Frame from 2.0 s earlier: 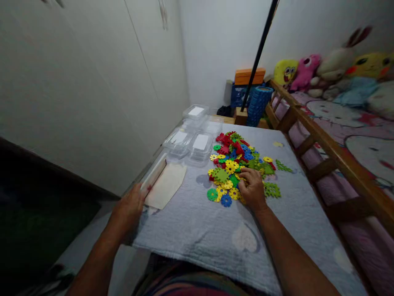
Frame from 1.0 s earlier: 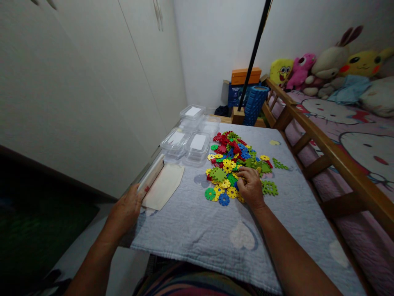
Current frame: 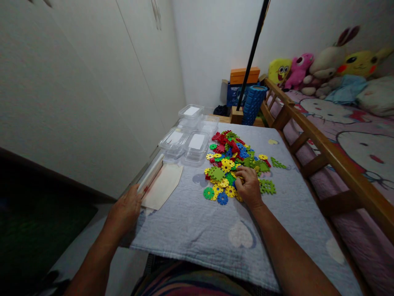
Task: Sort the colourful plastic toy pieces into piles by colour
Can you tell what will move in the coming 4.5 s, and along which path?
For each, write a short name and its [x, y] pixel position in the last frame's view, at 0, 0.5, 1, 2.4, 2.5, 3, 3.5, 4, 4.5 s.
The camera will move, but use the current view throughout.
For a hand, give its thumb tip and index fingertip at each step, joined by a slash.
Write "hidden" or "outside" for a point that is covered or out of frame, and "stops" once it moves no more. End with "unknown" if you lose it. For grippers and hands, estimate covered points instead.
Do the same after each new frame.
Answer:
left hand: [141, 193]/[143, 188] [140, 192]/[143, 187] [141, 191]/[142, 188] [138, 194]/[143, 188] [138, 193]/[141, 187] [140, 192]/[141, 187] [139, 193]/[141, 189] [140, 193]/[142, 190] [147, 201]/[150, 192]

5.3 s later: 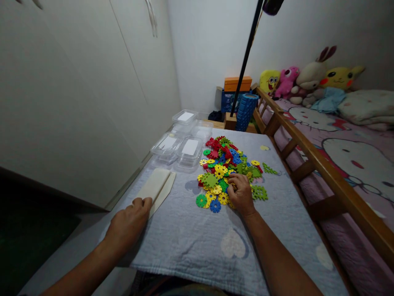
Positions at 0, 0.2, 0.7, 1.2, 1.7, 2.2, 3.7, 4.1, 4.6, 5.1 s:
lime green triangular toy piece: [269, 170] [269, 170] [268, 169] [267, 168] [272, 166] [250, 168] [257, 148] stops
left hand: [138, 213]/[145, 209] [138, 214]/[145, 209] [186, 199]/[188, 191] [212, 162]/[212, 163] [212, 165]/[212, 163] [212, 165]/[212, 164] [213, 165]/[213, 164] [213, 165]/[213, 164] [210, 162]/[212, 162] [211, 162]/[211, 155]
right hand: [232, 185]/[227, 185] [231, 185]/[227, 185] [257, 173]/[253, 172] [268, 169]/[270, 165] [268, 165]/[269, 167] [251, 172]/[252, 171] [259, 149]/[258, 148] [256, 150]/[254, 146] [220, 145]/[221, 140] [222, 157]/[221, 152]

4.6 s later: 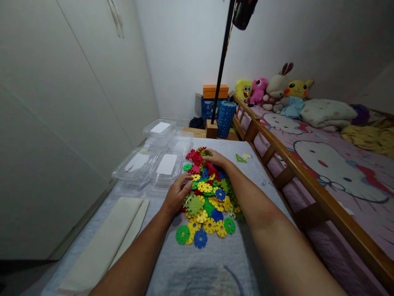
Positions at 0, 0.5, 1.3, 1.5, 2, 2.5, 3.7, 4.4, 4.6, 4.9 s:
heap of colourful plastic toy pieces: [208, 197] [208, 199] [204, 200] [203, 200] [207, 205] [206, 211] [205, 213] [202, 215] [202, 216] [202, 220]
left hand: [191, 182]/[194, 181] [192, 182]/[192, 172] [193, 184]/[193, 173] [193, 185]/[192, 172] [192, 185]/[191, 174] [193, 189]/[193, 184] [187, 200]/[185, 189] [182, 196]/[177, 187] [183, 197]/[178, 185] [184, 197]/[180, 185]
right hand: [202, 158]/[203, 151] [205, 172]/[203, 166] [190, 157]/[192, 148] [188, 160]/[190, 153] [195, 177]/[192, 176] [189, 175]/[181, 170] [214, 178]/[214, 171] [197, 169]/[198, 162] [188, 176]/[189, 169] [194, 188]/[189, 181]

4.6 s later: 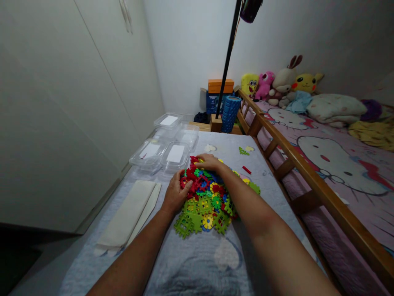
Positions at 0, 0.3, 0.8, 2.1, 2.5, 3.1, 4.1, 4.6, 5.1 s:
lime green square toy piece: hidden hidden hidden [236, 176] [239, 163] [243, 150] [240, 146] stops
green round snowflake piece: hidden hidden hidden hidden hidden hidden [229, 173] [229, 173] [242, 165]
right hand: [194, 165]/[195, 159] [200, 174]/[196, 168] [238, 173]/[236, 171] [238, 175]/[237, 174] unknown

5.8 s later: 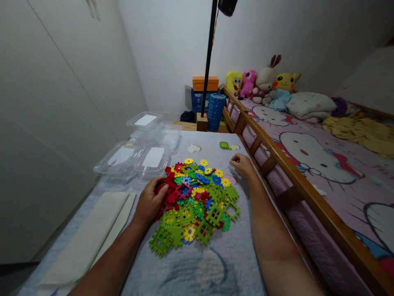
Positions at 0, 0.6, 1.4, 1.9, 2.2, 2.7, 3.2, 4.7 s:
yellow round snowflake piece: [219, 173] [223, 169] [235, 162] [236, 171] [237, 174] stops
yellow round snowflake piece: [226, 183] [226, 183] [226, 183] [226, 183] [226, 183] [224, 181] [225, 181] [240, 178]
right hand: [230, 163]/[231, 163] [224, 172]/[224, 173] [234, 163]/[236, 163] [236, 171]/[236, 168] [238, 173]/[237, 170] [224, 185]/[223, 183] [227, 180]/[228, 180] [223, 187]/[221, 179]

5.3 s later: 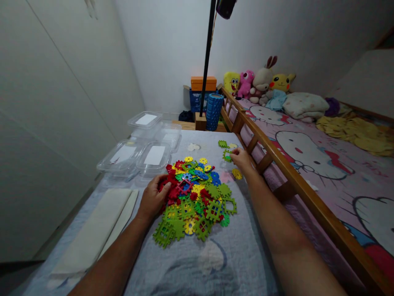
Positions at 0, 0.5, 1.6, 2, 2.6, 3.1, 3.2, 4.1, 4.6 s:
lime green toothed frame piece: [228, 155] [220, 144] stops
yellow round snowflake piece: [207, 168] [207, 168] [207, 169] [209, 171] [237, 172] hidden hidden hidden hidden
blue round snowflake piece: hidden hidden hidden hidden [209, 172] [209, 172] [209, 172] [209, 148] [205, 144]
right hand: [230, 156]/[231, 154] [221, 143]/[224, 143] [211, 171]/[208, 170] [212, 172]/[211, 172] [239, 172]/[240, 171] [226, 168]/[225, 168] [216, 170]/[215, 169] [210, 147]/[212, 145] [207, 147]/[207, 144]

